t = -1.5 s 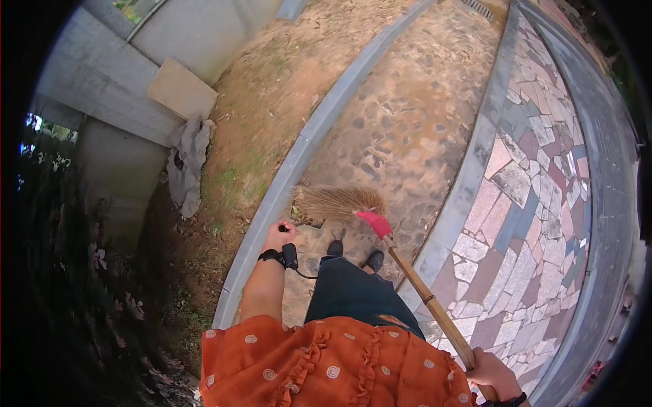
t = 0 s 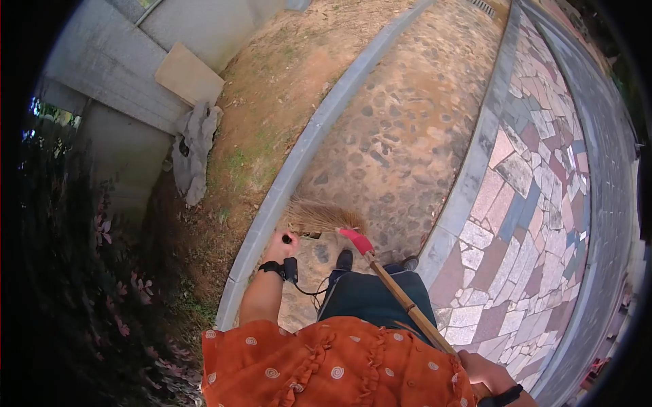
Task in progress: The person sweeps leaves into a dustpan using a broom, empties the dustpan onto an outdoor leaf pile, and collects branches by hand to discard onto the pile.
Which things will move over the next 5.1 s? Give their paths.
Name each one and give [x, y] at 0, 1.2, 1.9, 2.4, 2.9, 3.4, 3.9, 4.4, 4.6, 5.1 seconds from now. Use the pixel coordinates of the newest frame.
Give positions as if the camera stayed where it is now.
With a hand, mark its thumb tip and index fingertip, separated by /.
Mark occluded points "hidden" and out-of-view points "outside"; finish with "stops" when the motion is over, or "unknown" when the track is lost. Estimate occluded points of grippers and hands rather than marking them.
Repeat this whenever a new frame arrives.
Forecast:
straw broom with bamboo handle and red binding: [368, 253] [597, 120] [591, 83] [546, 26] [528, 44] [542, 22] [566, 13] [575, 14] [578, 19] [576, 24]
long-handled metal dustpan: [306, 228] [517, 110] [542, 53] [521, 41] [514, 33] [517, 24] [527, 4] outside outside outside
left hand: [288, 226]/[286, 229] [508, 108]/[507, 109] [537, 51]/[537, 52] [517, 38]/[516, 39] [512, 32]/[513, 32] [518, 25]/[518, 26] [528, 4]/[529, 5] outside outside outside
right hand: [449, 370]/[460, 360] [605, 179]/[601, 179] [600, 109]/[598, 111] [564, 54]/[564, 55] [577, 72]/[575, 76] [580, 48]/[579, 51] [576, 25]/[574, 24] [583, 20]/[582, 20] [583, 22]/[582, 22] [580, 24]/[581, 24]

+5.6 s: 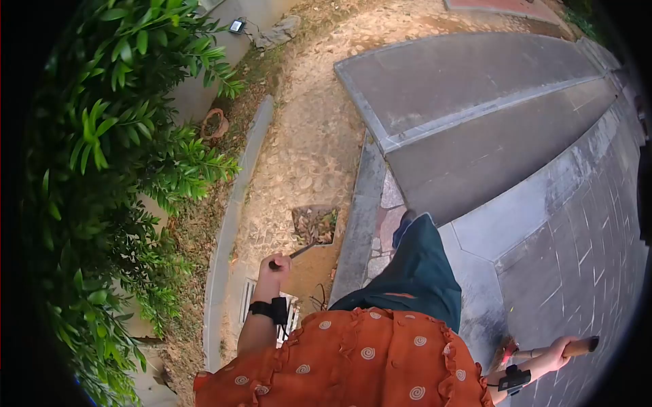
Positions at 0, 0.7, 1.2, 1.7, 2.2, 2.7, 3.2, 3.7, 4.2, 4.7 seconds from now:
straw broom with bamboo handle and red binding: [530, 353] [563, 76] [522, 2] outside outside outside outside outside outside outside
long-handled metal dustpan: [314, 226] [384, 45] [410, 3] outside outside outside outside outside outside outside
left hand: [279, 251]/[277, 255] [350, 46]/[352, 46] outside outside outside outside outside outside outside outside
right hand: [577, 346]/[578, 343] [593, 80]/[591, 79] outside/[552, 1] outside outside outside outside outside outside outside

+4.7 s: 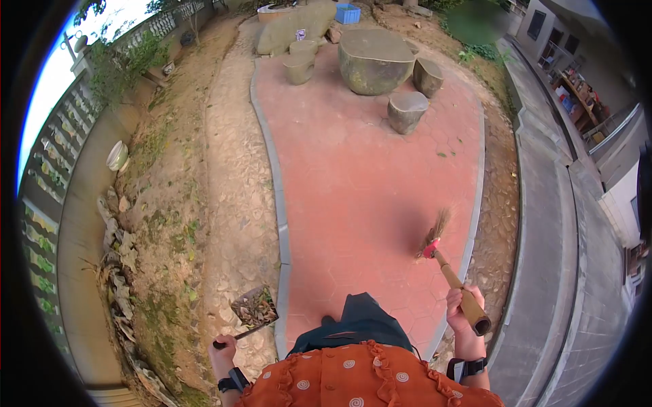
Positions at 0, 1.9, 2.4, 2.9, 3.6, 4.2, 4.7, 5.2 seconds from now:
straw broom with bamboo handle and red binding: [440, 258] [240, 18] [240, 11] [236, 9] [242, 1] outside stops
long-handled metal dustpan: [255, 308] [219, 55] [217, 55] [216, 37] [219, 23] [223, 16] [227, 12] [228, 8]
left hand: [217, 332]/[221, 333] [208, 56]/[210, 57] [202, 54]/[202, 55] [206, 37]/[207, 37] [210, 23]/[211, 23] [217, 16]/[217, 16] [220, 11]/[221, 11] [224, 8]/[224, 8]
right hand: [469, 281]/[464, 284] [252, 15]/[251, 16] [247, 10]/[247, 13] [245, 7]/[243, 8] outside/[245, 1] outside stops

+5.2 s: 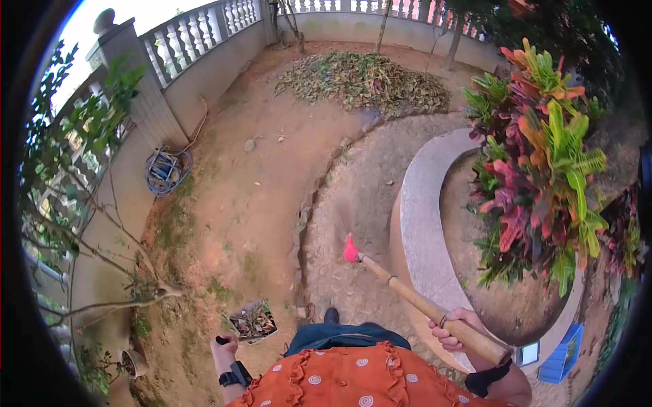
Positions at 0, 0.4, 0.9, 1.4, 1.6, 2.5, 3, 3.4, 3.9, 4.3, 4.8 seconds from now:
straw broom with bamboo handle and red binding: [367, 261] [404, 117] [411, 75] [406, 52] [407, 48] [384, 38] [402, 37] [423, 63] [420, 93] [407, 93] [413, 110]
long-handled metal dustpan: [253, 322] [281, 202] [316, 103] [337, 72] [342, 53] [340, 16] [343, 21] [354, 37] [353, 65] [359, 78] [369, 100]
left hand: [220, 330]/[220, 332] [240, 205]/[243, 207] [293, 102]/[292, 103] [318, 65]/[318, 65] [327, 46]/[326, 46] [341, 33]/[338, 31] [342, 40]/[338, 38] [343, 42]/[342, 42] [338, 62]/[336, 61] [340, 75]/[338, 75] [346, 98]/[345, 98]
right hand: [455, 311]/[437, 324] [432, 150]/[426, 159] [434, 76]/[428, 75] [430, 49]/[422, 49] [430, 46]/[422, 46] [400, 27]/[398, 30] [403, 34]/[400, 35] [416, 68]/[415, 70] [410, 108]/[414, 111] [406, 105]/[411, 107] [414, 138]/[418, 139]

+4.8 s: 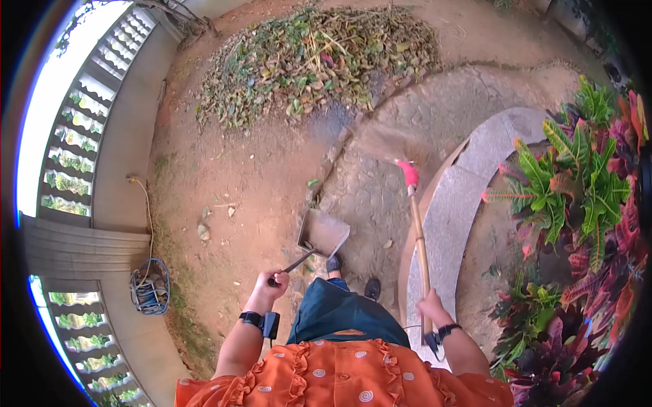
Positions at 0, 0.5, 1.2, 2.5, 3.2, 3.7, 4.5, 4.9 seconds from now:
straw broom with bamboo handle and red binding: [413, 193] [402, 227] [362, 319] [382, 338] [338, 394] [364, 369] [357, 400] outside
long-handled metal dustpan: [323, 233] [314, 272] [299, 288] [309, 356] [310, 369] [327, 388] outside outside
left hand: [279, 267]/[277, 271] [293, 286]/[290, 288] [289, 293]/[287, 294] [297, 369]/[297, 371] [302, 373]/[301, 375] [319, 396]/[318, 398] outside outside
right hand: [421, 300]/[427, 292] [424, 347]/[432, 336] outside outside/[421, 400] outside outside outside outside

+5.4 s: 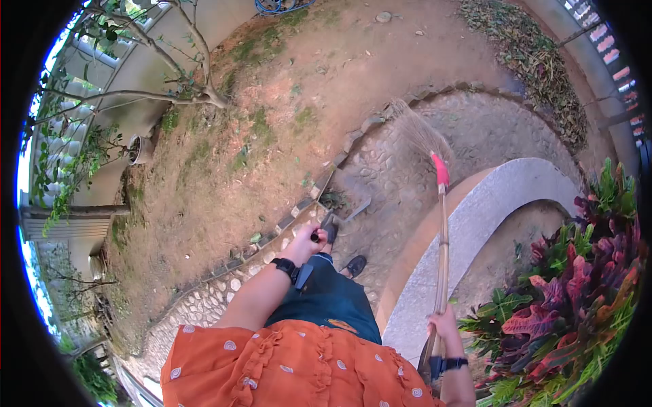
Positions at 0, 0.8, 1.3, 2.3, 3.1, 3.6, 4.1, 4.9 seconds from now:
straw broom with bamboo handle and red binding: [442, 190] [334, 321] [319, 307] [286, 344] [270, 391] [216, 366] [224, 368] [190, 367]
long-handled metal dustpan: [344, 197] [281, 257] [254, 279] [241, 311] [214, 337] [205, 340] [193, 335] [175, 326]
left hand: [320, 220]/[318, 224] [278, 268]/[276, 269] [261, 284]/[260, 284] [228, 307]/[226, 307] [199, 332]/[197, 332] [198, 337]/[196, 335] [182, 336]/[181, 337] [176, 331]/[176, 331]
right hand: [429, 315]/[439, 305] outside [318, 400]/[327, 396] [258, 403]/[266, 401] [229, 404]/[235, 406] outside [210, 396]/[218, 396] [170, 406]/[175, 406]

